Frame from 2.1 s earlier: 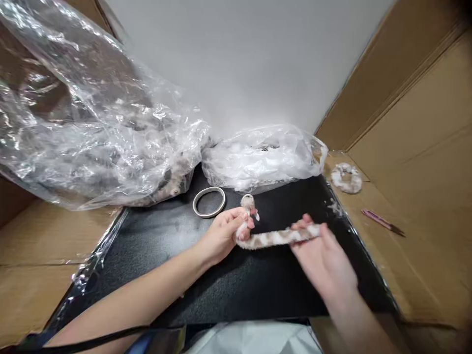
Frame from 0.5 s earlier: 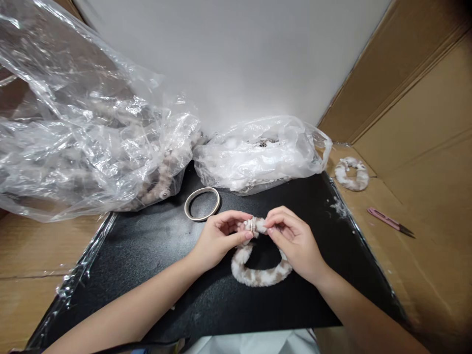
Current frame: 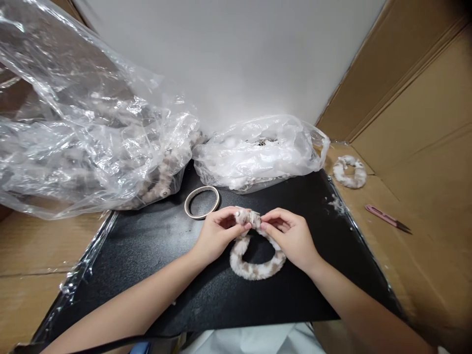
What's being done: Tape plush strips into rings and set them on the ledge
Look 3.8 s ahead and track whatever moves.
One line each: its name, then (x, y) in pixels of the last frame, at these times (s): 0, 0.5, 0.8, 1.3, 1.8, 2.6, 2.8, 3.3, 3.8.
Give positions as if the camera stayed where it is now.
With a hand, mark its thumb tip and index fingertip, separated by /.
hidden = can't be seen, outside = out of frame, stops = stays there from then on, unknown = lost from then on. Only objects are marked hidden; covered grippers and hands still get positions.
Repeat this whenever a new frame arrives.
thin roll of white tape: (202, 203) (202, 203) (205, 202) (231, 209) (230, 209) (230, 212) (230, 212) (225, 211) (223, 209)
left hand: (254, 225)/(252, 216) (248, 224)/(253, 226) (220, 220)/(222, 206) (236, 230)/(231, 234) (240, 230)/(236, 230) (241, 231)/(242, 229) (241, 231)/(241, 230) (221, 226)/(224, 235) (227, 226)/(220, 231)
right hand: (260, 224)/(261, 222) (258, 222)/(260, 221) (263, 220)/(259, 223) (240, 227)/(249, 224) (244, 223)/(250, 220) (249, 219)/(250, 227) (251, 217)/(251, 226) (254, 218)/(257, 214) (253, 223)/(262, 219)

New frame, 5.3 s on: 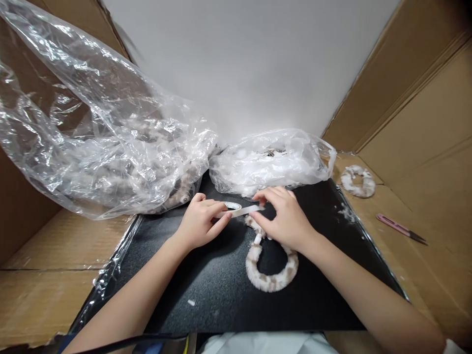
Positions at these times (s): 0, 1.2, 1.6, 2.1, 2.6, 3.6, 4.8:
white and brown spotted plush strip: (271, 282) (271, 282) (271, 282) (271, 282) (271, 287) (272, 268) (276, 273)
thin roll of white tape: (226, 209) (222, 207) (221, 207) (215, 207) stops
strip of white tape: (245, 210) (248, 216) (239, 214) (313, 213) (295, 214) (306, 197) (319, 212)
left hand: (229, 213)/(224, 219) (229, 211)/(223, 220) (221, 199)/(212, 214) (221, 217)/(216, 220) (258, 231)/(260, 233) (266, 208)/(264, 223) (272, 222)/(258, 226)
right hand: (257, 211)/(256, 205) (252, 220)/(250, 223) (252, 231)/(252, 241) (308, 237)/(314, 208) (285, 236)/(292, 210) (281, 218)/(304, 191) (317, 217)/(314, 223)

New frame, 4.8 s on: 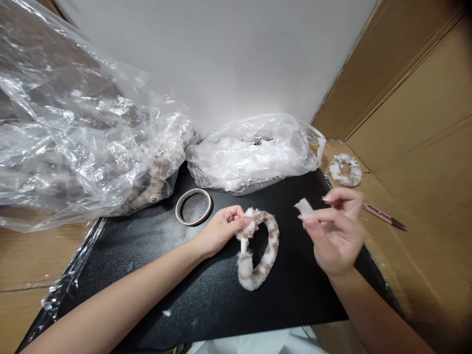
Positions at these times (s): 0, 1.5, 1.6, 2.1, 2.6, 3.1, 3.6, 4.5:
white and brown spotted plush strip: (259, 275) (262, 277) (263, 279) (259, 261) (258, 272) (259, 273) (260, 278) (253, 285)
strip of white tape: (305, 208) (268, 261) (258, 256) (256, 223) (256, 226) (255, 223) (255, 228) (252, 218)
left hand: (255, 220)/(241, 224) (262, 239)/(261, 242) (261, 238)/(261, 244) (263, 245)/(267, 253) (265, 236)/(251, 233) (256, 243)/(261, 235) (251, 242)/(259, 244) (257, 241)/(258, 249)
right hand: (302, 214)/(299, 220) (272, 211)/(262, 247) (274, 212)/(263, 250) (275, 212)/(262, 228) (259, 234)/(254, 229) (260, 231)/(255, 225) (256, 228)/(257, 225) (254, 228)/(264, 217)

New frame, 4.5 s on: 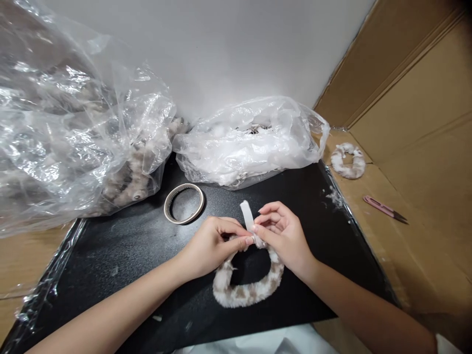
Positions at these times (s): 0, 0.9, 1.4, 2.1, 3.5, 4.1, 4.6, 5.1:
white and brown spotted plush strip: (249, 293) (248, 291) (249, 297) (244, 281) (260, 275) (259, 275) (254, 275) (245, 288)
strip of white tape: (248, 216) (239, 233) (236, 241) (240, 263) (260, 223) (262, 230) (255, 246) (251, 244)
left hand: (254, 241)/(254, 249) (251, 238)/(248, 236) (258, 248)/(245, 232) (249, 245)/(243, 239) (247, 250)/(261, 248) (248, 246)/(256, 248) (246, 239)/(258, 233) (249, 236)/(247, 247)
right hand: (250, 228)/(261, 215) (254, 237)/(255, 239) (252, 243)/(258, 248) (264, 253)/(263, 230) (255, 239)/(276, 219) (254, 240)/(272, 217) (262, 240)/(263, 242) (257, 240)/(249, 252)

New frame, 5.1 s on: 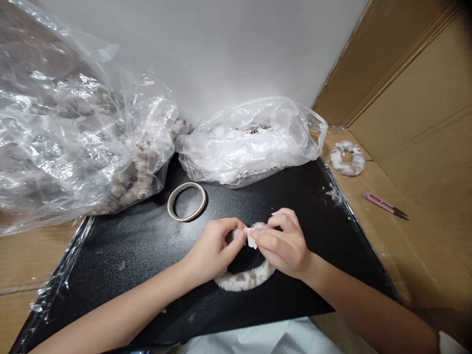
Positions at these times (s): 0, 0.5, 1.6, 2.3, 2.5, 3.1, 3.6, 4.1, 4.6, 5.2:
white and brown spotted plush strip: (246, 280) (241, 296) (242, 275) (246, 295) (244, 307) (243, 272) (247, 260) (237, 265) (241, 271) (246, 266)
strip of white tape: (251, 239) (252, 241) (251, 235) (253, 236) (250, 229) (241, 208) (233, 206) hidden hidden hidden
pink thread snips: (385, 205) (385, 205) (385, 205) (385, 205) (385, 205) (373, 197) (378, 190) (241, 217) (247, 209) (256, 218)
left hand: (250, 232)/(248, 242) (252, 235)/(247, 245) (253, 236)/(258, 242) (244, 223)/(250, 231) (254, 246)/(246, 246) (244, 210)/(238, 205) (237, 208)/(233, 199) (239, 217)/(236, 208) (241, 211)/(241, 212) (244, 222)/(244, 210)
right hand: (257, 235)/(249, 246) (260, 241)/(255, 255) (252, 235)/(248, 229) (256, 238)/(252, 237) (250, 251)/(242, 250) (369, 196)/(363, 190) (384, 179)/(390, 166) (259, 220)/(255, 215) (258, 219)/(245, 208) (259, 222)/(253, 220)

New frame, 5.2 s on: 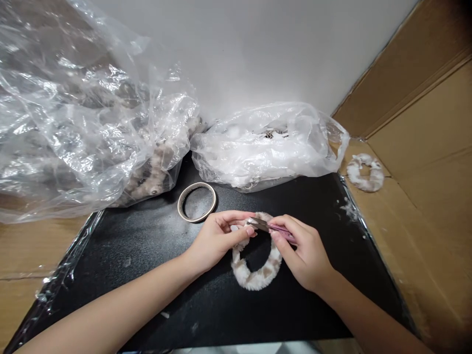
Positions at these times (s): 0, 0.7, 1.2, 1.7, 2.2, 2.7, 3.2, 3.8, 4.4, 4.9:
white and brown spotted plush strip: (258, 279) (259, 270) (259, 270) (260, 270) (261, 270) (261, 269) (262, 268) (261, 266) stops
pink thread snips: (272, 229) (274, 234) (273, 234) (271, 239) (275, 239) (273, 241) (278, 240) (272, 242) stops
left hand: (258, 231)/(257, 218) (253, 230)/(255, 218) (250, 231)/(256, 218) (246, 237)/(257, 220) (255, 240)/(258, 224) (253, 242)/(258, 222) (254, 240)/(259, 227) stops
right hand: (273, 232)/(266, 229) (274, 238)/(272, 237) (275, 239)/(273, 238) (272, 241)/(270, 237) (281, 241)/(278, 238) (277, 244)/(275, 241) (284, 242)/(280, 239) (277, 244)/(275, 241) (280, 241)/(278, 239) (277, 242)/(276, 240)

